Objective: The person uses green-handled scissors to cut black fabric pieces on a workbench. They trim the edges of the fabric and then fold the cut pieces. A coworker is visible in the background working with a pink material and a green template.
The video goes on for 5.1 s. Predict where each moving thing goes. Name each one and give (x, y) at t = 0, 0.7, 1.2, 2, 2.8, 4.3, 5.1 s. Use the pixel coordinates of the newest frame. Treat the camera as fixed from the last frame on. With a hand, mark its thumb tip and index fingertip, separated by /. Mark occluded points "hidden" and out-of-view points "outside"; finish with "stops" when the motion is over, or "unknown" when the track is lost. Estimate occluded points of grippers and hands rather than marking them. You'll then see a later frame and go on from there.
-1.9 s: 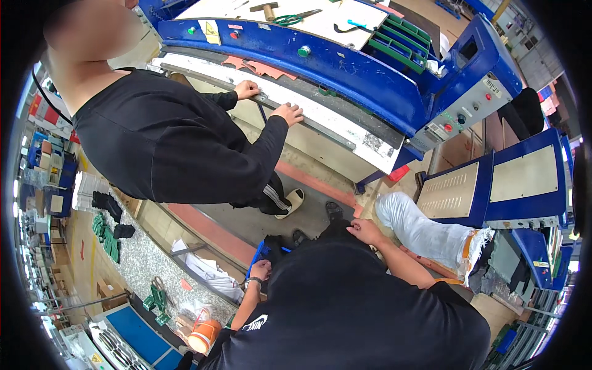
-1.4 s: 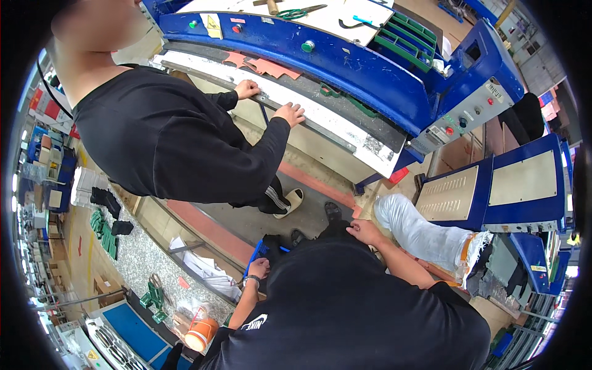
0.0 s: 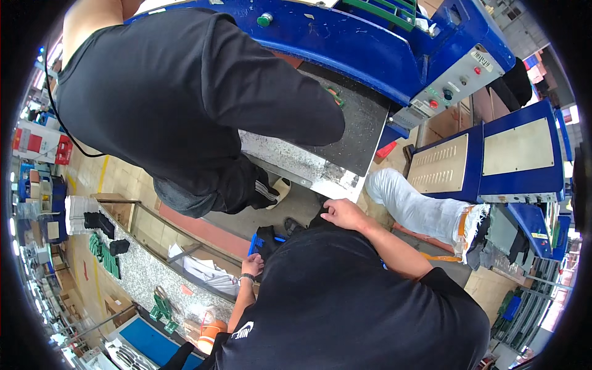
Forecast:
right hand: (324, 216)/(326, 208) (328, 215)/(330, 208) (330, 219)/(333, 212) stops

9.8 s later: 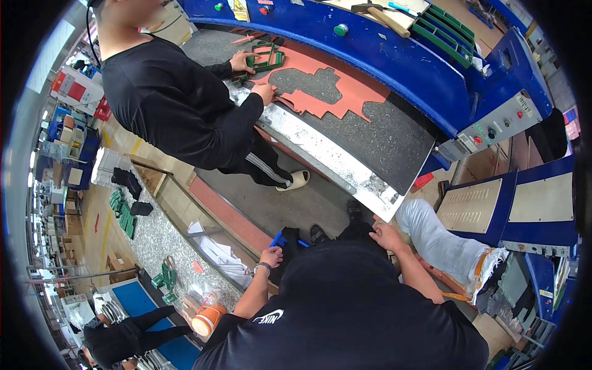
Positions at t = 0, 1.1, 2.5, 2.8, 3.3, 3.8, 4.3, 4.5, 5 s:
pink sheet with cut-outs: (335, 72) (335, 72) (325, 48) (308, 55) (294, 65) (309, 67) (320, 69) stops
left hand: (281, 249)/(281, 248) (280, 248)/(280, 248) (293, 196)/(292, 196) (292, 176)/(291, 178) (286, 185)/(289, 188) (274, 202)/(274, 205) (277, 205)/(276, 208) (278, 207)/(276, 209) (277, 212)/(275, 214)
right hand: (371, 235)/(376, 234) (373, 232)/(377, 231) (358, 136)/(362, 145) (357, 145)/(362, 156) (357, 153)/(363, 160) (358, 158)/(363, 157) stops

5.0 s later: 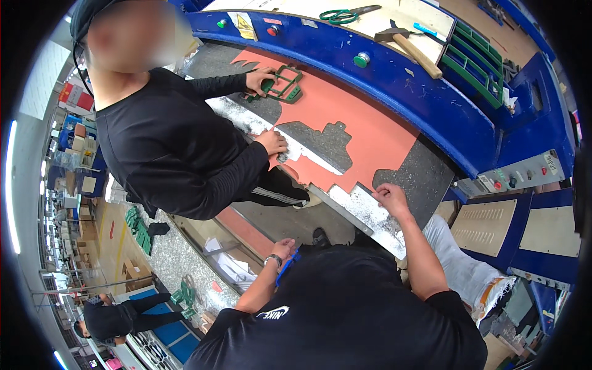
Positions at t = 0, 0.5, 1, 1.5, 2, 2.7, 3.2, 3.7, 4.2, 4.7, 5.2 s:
left hand: (294, 239)/(293, 239) (293, 239)/(292, 239) (292, 241)/(290, 243) (290, 244)/(291, 244) (285, 267)/(287, 270) (293, 240)/(291, 239) (285, 247)/(283, 246) (285, 246)/(285, 246) (281, 258)/(280, 257) (286, 229)/(287, 230) (348, 189)/(341, 173)
right hand: (374, 195)/(377, 194) (375, 195)/(378, 194) (376, 198)/(379, 196) (291, 104)/(287, 86) (380, 208)/(386, 209) (378, 207)/(383, 213) (378, 205)/(383, 213) (378, 205)/(385, 215) (377, 211)/(382, 215) (391, 200)/(397, 196) (407, 152)/(406, 160)

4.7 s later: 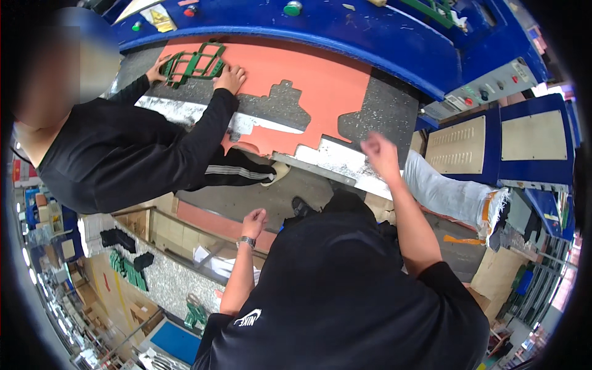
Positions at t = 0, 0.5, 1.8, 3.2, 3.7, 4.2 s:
pink sheet with cut-outs: (291, 74) (286, 70) (268, 70) (236, 58) (215, 54) (200, 57)
left hand: (265, 210)/(266, 210) (315, 146)/(303, 132) (323, 139)/(309, 145) (277, 112)/(264, 119) (237, 102)/(228, 108) (216, 118)/(209, 109)
right hand: (364, 144)/(369, 138) (364, 93)/(366, 101) (371, 89)/(380, 86) (330, 61)/(336, 64) (290, 55)/(298, 55) (267, 74)/(265, 72)

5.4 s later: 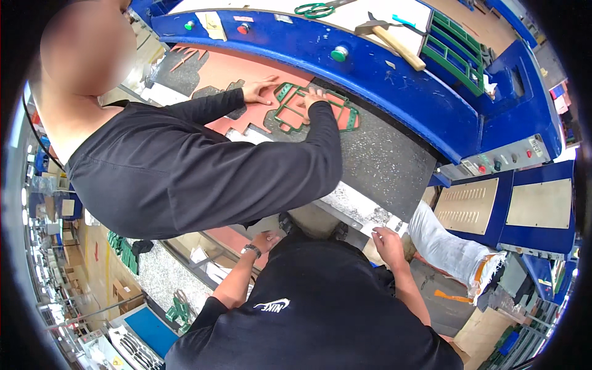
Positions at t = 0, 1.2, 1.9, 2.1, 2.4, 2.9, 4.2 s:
left hand: (279, 238)/(274, 234) (272, 233)/(270, 235) (275, 231)/(273, 231) (285, 230)/(281, 229) (299, 238)/(295, 235) (295, 243)/(291, 241) (288, 241)/(282, 234)
right hand: (374, 236)/(374, 232) (363, 257)/(366, 252) (366, 279)/(365, 282) (370, 283)/(369, 289) (376, 288)/(374, 293) (388, 275)/(385, 279) (371, 283)/(371, 291)

